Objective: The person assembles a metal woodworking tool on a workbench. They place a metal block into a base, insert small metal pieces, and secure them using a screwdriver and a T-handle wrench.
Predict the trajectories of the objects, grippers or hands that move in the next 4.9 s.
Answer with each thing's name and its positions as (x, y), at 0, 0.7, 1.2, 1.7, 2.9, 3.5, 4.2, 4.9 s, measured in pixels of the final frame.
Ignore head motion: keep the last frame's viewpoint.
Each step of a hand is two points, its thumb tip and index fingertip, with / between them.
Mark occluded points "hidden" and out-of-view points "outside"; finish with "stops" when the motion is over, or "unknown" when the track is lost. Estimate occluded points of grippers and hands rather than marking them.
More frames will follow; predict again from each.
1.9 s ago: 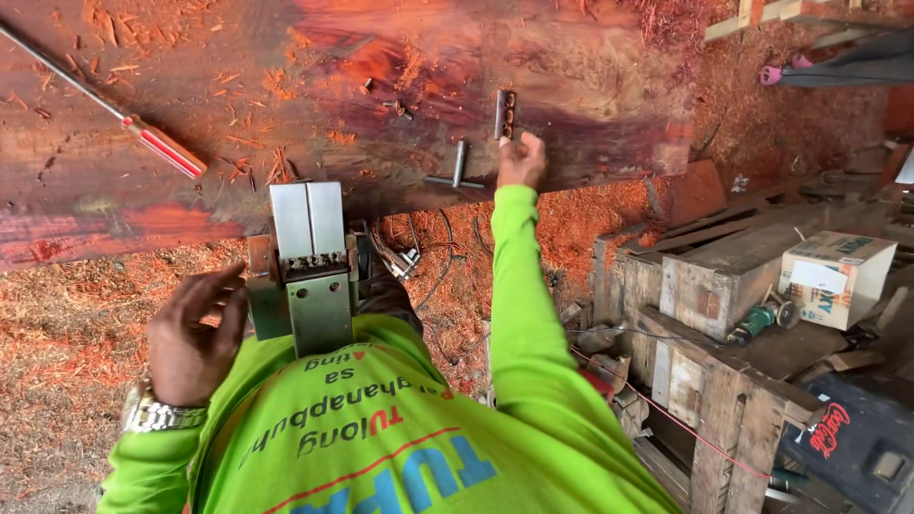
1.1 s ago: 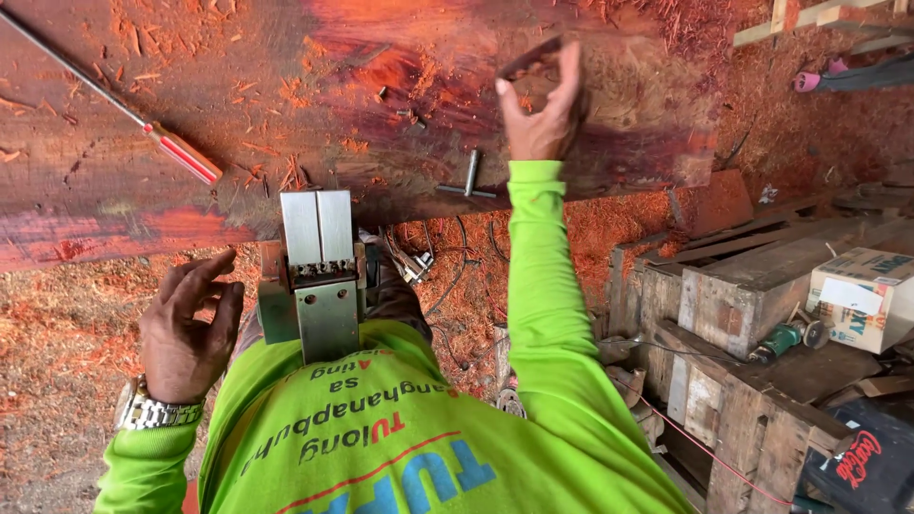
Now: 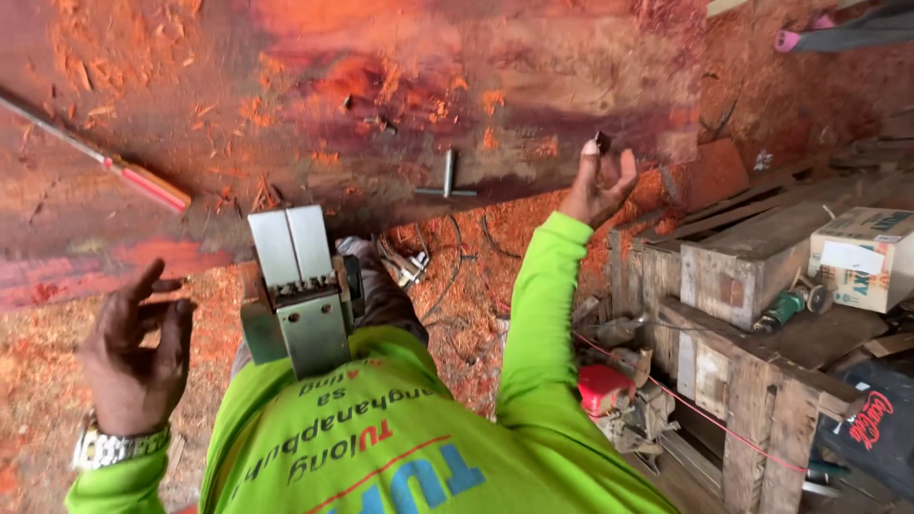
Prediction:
rusty metal clamp plate with three holes: (601, 143) (320, 314) (326, 334) (330, 304) (327, 289) (328, 287) (319, 286) (321, 290)
small metal bolt: (347, 103) (347, 103) (347, 103) (347, 103) (347, 103) (347, 103) (347, 103) (343, 242)
left hand: (186, 311)/(159, 271) (259, 321)/(252, 312) (297, 351)/(288, 344) (299, 325)/(297, 320) (298, 306)/(292, 300) (299, 306)/(293, 300) (284, 305)/(262, 286) (304, 298)/(275, 256)
right hand: (578, 150)/(614, 150) (342, 335)/(305, 341) (361, 336)/(370, 333) (367, 307)/(365, 301) (360, 306)/(362, 281) (359, 306)/(362, 281) (382, 129)/(381, 116) (368, 226)/(357, 222)

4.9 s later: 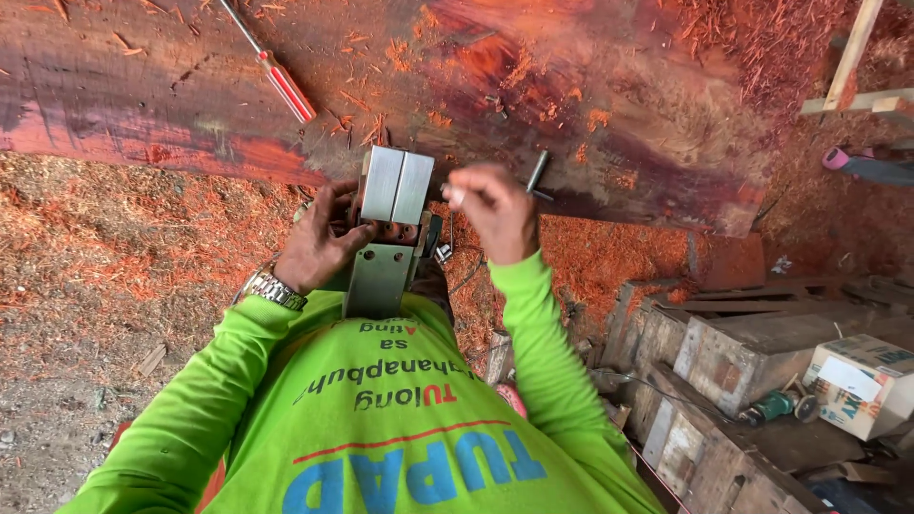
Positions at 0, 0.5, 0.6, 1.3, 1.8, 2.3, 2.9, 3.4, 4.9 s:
small metal bolt: (444, 190) (407, 240) (404, 239) (400, 238) (399, 239) (399, 240) hidden hidden (398, 240)
right hand: (459, 186)/(453, 178) (424, 243)/(418, 231) (419, 242)/(412, 235) (409, 241)/(407, 237) (404, 238)/(418, 242) (409, 241)/(412, 240) (403, 243)/(416, 243) (403, 244)/(416, 250) (403, 239)/(415, 252)

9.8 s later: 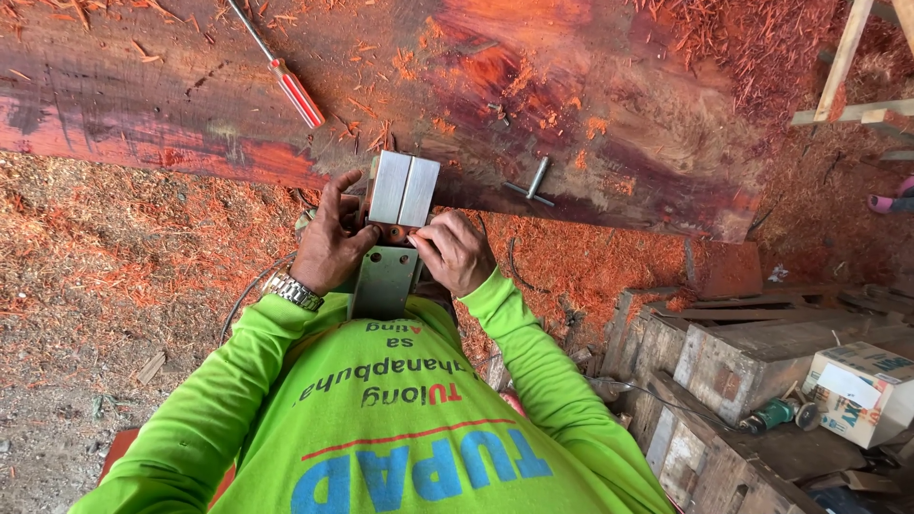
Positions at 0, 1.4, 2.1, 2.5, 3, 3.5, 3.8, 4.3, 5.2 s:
small metal bolt: (497, 107) (497, 107) (497, 107) (497, 107) (515, 113) (498, 138) (511, 140) (483, 136) (364, 233)
left hand: (380, 233)/(363, 175) (381, 232)/(362, 174) (381, 233)/(362, 174) (376, 231)/(357, 172) (373, 233)/(354, 174) (373, 235)/(356, 176) (374, 239)/(358, 180) (373, 238)/(358, 180) (367, 248)/(361, 184)
right hand: (414, 235)/(419, 235) (414, 231)/(417, 234) (414, 233)/(415, 238) (499, 142)/(494, 138) (510, 113)/(511, 108) (497, 143)/(499, 137) (511, 142)/(510, 130) (493, 135)/(490, 133) (393, 231)/(384, 224)

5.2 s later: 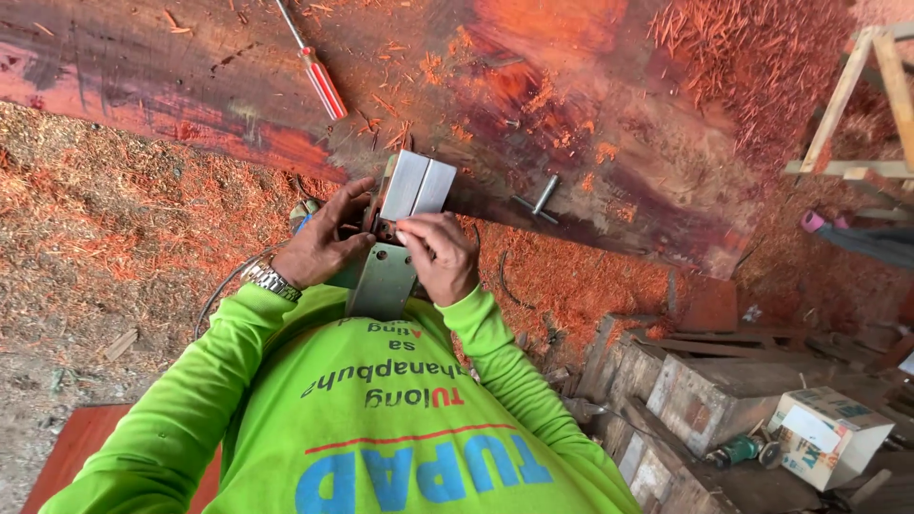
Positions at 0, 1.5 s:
small metal bolt: (393, 226) (364, 236)
right hand: (407, 228)/(400, 220) (376, 229)/(395, 228)

